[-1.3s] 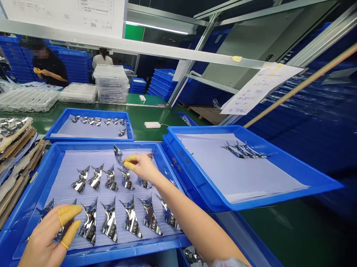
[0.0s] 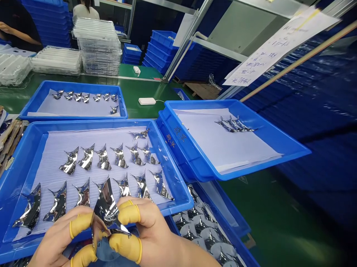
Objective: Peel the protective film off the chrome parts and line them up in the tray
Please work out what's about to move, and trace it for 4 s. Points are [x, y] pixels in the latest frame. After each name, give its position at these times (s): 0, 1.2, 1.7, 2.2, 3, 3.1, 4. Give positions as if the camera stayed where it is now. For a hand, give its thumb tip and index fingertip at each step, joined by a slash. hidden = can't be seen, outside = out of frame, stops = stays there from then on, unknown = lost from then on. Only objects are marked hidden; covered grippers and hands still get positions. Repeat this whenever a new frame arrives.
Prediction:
curved pointed chrome part: [108, 213] [107, 228] [107, 237] [108, 239] [109, 209] [109, 209] [112, 204]
left hand: [95, 250]/[102, 224] [86, 233]/[98, 211] [83, 218]/[96, 204] [81, 209]/[96, 200] [94, 238]/[104, 209] [93, 237]/[104, 210] [93, 235]/[106, 227]
right hand: [107, 246]/[120, 246] [104, 235]/[110, 239] [102, 229]/[102, 232] [102, 224]/[98, 225] [113, 220]/[112, 221] [114, 219]/[114, 218] [122, 195]/[122, 200]

